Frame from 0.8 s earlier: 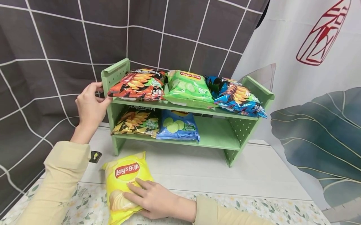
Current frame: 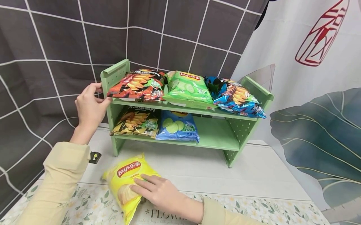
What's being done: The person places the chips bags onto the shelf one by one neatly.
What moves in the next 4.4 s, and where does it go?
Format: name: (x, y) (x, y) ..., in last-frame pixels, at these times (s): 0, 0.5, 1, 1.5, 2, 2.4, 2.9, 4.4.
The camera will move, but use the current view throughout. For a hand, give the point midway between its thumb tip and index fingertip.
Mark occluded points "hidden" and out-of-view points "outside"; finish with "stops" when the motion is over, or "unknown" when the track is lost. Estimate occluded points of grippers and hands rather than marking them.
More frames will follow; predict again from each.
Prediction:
yellow Lay's chips bag: (131, 184) (141, 185) (147, 182) (159, 181) (172, 176) (186, 165) (209, 147) (217, 135)
right hand: (138, 190) (148, 188) (163, 185) (176, 188) (193, 187) (208, 174) (231, 156) (224, 146)

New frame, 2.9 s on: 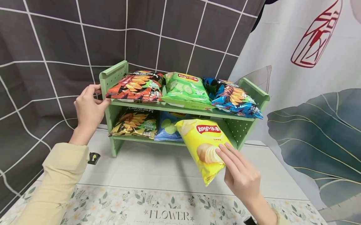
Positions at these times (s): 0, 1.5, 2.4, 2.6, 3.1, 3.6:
yellow Lay's chips bag: (207, 147) (215, 135) (216, 131) stops
right hand: (228, 156) (222, 146) (220, 145) (219, 145) (219, 147) (216, 151)

